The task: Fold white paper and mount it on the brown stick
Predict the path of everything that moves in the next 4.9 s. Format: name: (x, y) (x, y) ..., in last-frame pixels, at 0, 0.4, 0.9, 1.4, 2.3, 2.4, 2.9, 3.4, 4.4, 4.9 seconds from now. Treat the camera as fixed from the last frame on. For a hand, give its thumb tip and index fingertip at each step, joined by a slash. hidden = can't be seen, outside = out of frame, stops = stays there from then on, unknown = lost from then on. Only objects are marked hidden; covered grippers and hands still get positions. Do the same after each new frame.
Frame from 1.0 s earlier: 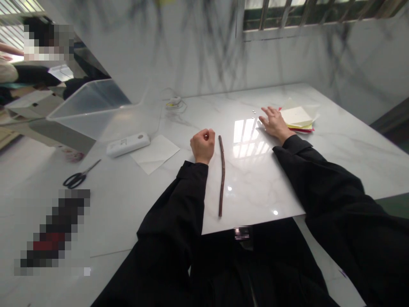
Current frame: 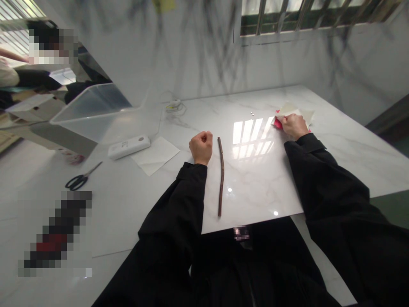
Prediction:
white paper square: (291, 115) (287, 113) (288, 113) (288, 110) (290, 112) (290, 111) (285, 111) (278, 68) (230, 124) (228, 126)
left hand: (209, 131)/(206, 144) (208, 131)/(206, 144) (208, 131)/(208, 144) (208, 131)/(208, 144) (208, 131)/(208, 144) (208, 131)/(208, 144) (207, 130)/(207, 143) (216, 127)/(216, 137) (221, 134)/(219, 130) (222, 137)/(218, 132)

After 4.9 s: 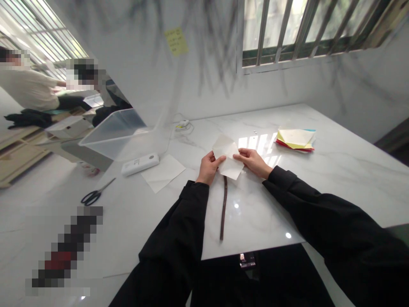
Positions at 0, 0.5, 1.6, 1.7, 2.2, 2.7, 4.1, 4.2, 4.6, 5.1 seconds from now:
white paper square: (228, 157) (229, 157) (239, 148) (238, 149) (232, 149) (229, 150) (221, 150) (221, 150) (227, 152) (230, 152)
left hand: (227, 156)/(224, 150) (228, 157)/(225, 151) (232, 168)/(232, 148) (235, 168)/(234, 153) (236, 160)/(221, 141) (232, 157)/(224, 149) (223, 152)/(220, 152) (224, 153)/(221, 152) (230, 158)/(227, 155) (233, 160)/(230, 156)
right hand: (234, 155)/(233, 155) (232, 159)/(231, 161) (239, 147)/(239, 149) (238, 148)/(238, 149) (233, 154)/(232, 156) (230, 160)/(230, 162) (232, 160)/(233, 166) (232, 161)/(235, 166) (231, 163)/(235, 167) (231, 160)/(233, 160)

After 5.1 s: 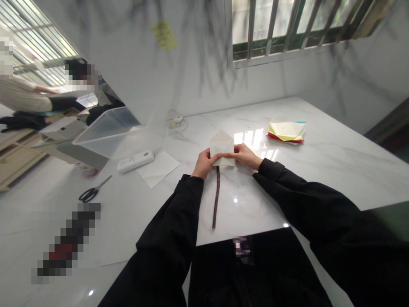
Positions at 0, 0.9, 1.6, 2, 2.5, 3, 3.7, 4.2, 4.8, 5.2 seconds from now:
white paper square: (222, 147) (223, 149) (225, 152) (224, 153) (223, 153) (223, 153) (226, 155) (216, 149) (203, 144) (208, 145)
left hand: (224, 154)/(222, 150) (219, 152)/(214, 146) (223, 153)/(219, 147) (224, 153)/(220, 148) (224, 153)/(220, 148) (225, 153)/(222, 149) (228, 155)/(224, 151) (219, 149)/(215, 145) (203, 145)/(199, 143) (209, 146)/(204, 143)
right hand: (222, 154)/(225, 155) (227, 146)/(226, 148) (225, 152)/(226, 153) (226, 151)/(228, 155) (226, 150)/(231, 156) (227, 150)/(231, 155) (229, 142)/(231, 149) (225, 152)/(232, 160) (235, 146)/(235, 148) (251, 138)/(250, 136)

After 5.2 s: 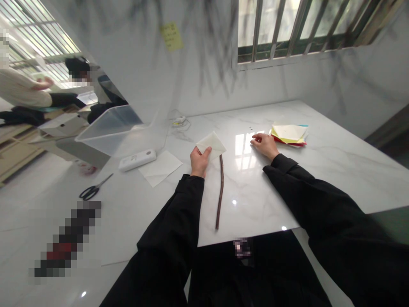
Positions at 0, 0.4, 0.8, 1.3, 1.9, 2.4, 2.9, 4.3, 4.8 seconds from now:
white paper square: (212, 145) (217, 148) (219, 150) (226, 153) (227, 154) (227, 153) stops
small metal thumbtack: hidden hidden (249, 138) (240, 144) hidden hidden hidden hidden hidden
left hand: (213, 146)/(208, 143) (218, 148)/(213, 145) (220, 149)/(215, 145) (227, 153)/(223, 148) (229, 152)/(226, 150) (231, 153)/(227, 152) stops
right hand: (254, 140)/(253, 138) (249, 134)/(250, 134) (249, 137)/(250, 138) (239, 145)/(241, 144) (232, 152)/(233, 151) (231, 154)/(230, 155) (230, 155)/(230, 155) (230, 153)/(230, 148) (230, 153)/(229, 149)

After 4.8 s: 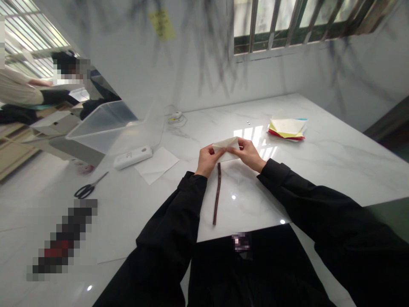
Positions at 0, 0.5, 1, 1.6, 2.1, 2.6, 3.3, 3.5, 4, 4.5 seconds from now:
white paper square: (226, 148) (226, 149) (226, 149) (235, 146) (239, 145) (240, 145) (234, 143) (234, 144) (230, 134) (229, 134)
brown stick: (218, 189) (218, 189) (218, 189) (209, 174) (210, 170) (212, 170) (212, 172) (212, 174) (209, 172) (208, 172)
small metal thumbtack: hidden hidden (226, 150) hidden hidden hidden hidden hidden (231, 134) (230, 134)
right hand: (226, 149)/(225, 144) (225, 148)/(226, 145) (226, 149)/(226, 146) (236, 148)/(235, 146) (237, 144)/(237, 145) (237, 145)/(237, 145) (237, 146)/(234, 137) (237, 145)/(234, 137) (241, 136)/(248, 124) (239, 149)/(243, 156)

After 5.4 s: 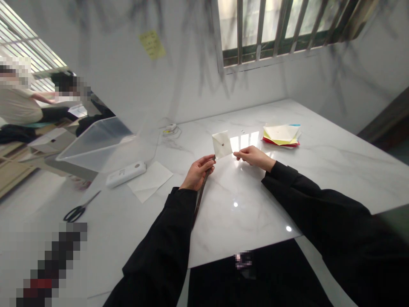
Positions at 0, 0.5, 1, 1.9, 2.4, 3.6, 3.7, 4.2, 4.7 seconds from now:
right hand: (232, 154)/(237, 160) (230, 158)/(238, 167) (231, 158)/(234, 155) (239, 179)/(238, 182) (246, 148)/(246, 125) (246, 152)/(243, 139) (243, 155)/(242, 141) (239, 155)/(237, 149) (249, 193)/(246, 197)

